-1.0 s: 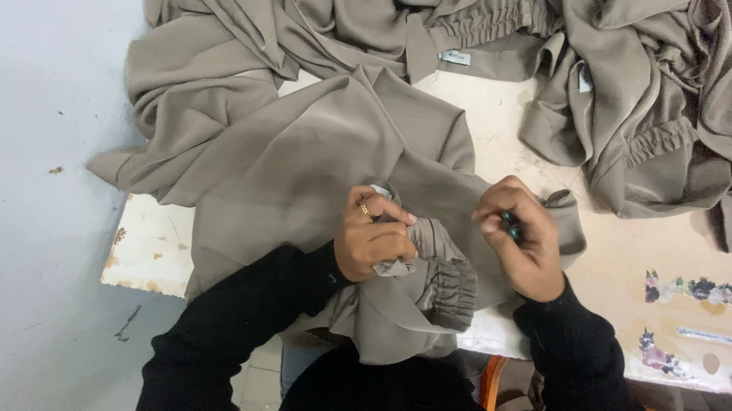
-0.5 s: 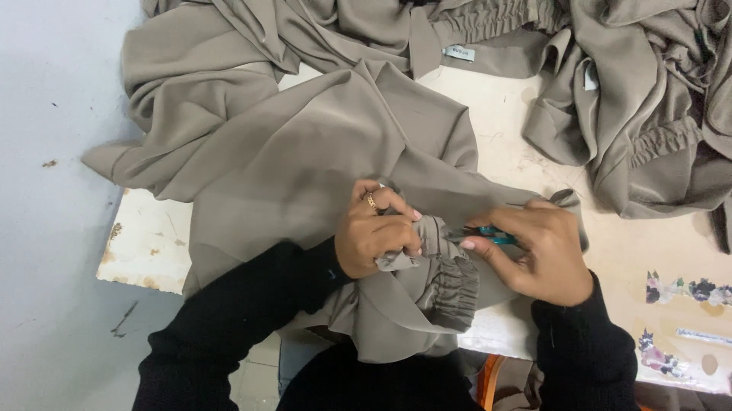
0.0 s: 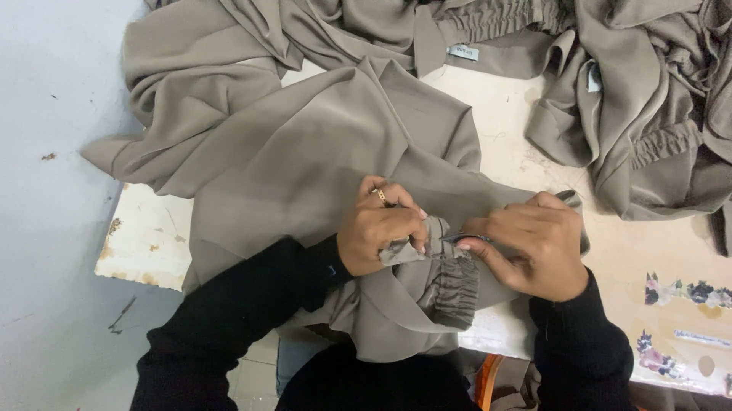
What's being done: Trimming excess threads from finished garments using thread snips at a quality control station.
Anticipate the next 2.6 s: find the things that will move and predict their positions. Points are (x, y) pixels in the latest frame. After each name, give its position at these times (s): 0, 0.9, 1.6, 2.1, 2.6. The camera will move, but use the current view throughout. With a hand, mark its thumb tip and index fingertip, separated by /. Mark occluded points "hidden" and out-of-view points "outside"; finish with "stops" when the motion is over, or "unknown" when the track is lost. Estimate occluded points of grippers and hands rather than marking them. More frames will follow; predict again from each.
teal thread snips: (474, 237) (487, 233) (507, 241) (479, 226) (461, 260)
left hand: (438, 243)/(413, 249) (424, 217)/(425, 222) (407, 202)/(398, 202) (414, 209)/(406, 197) (424, 176)/(409, 154)
right hand: (460, 239)/(463, 232) (453, 246)/(460, 220) (480, 244)/(492, 220) (451, 226)/(474, 213) (425, 263)/(436, 254)

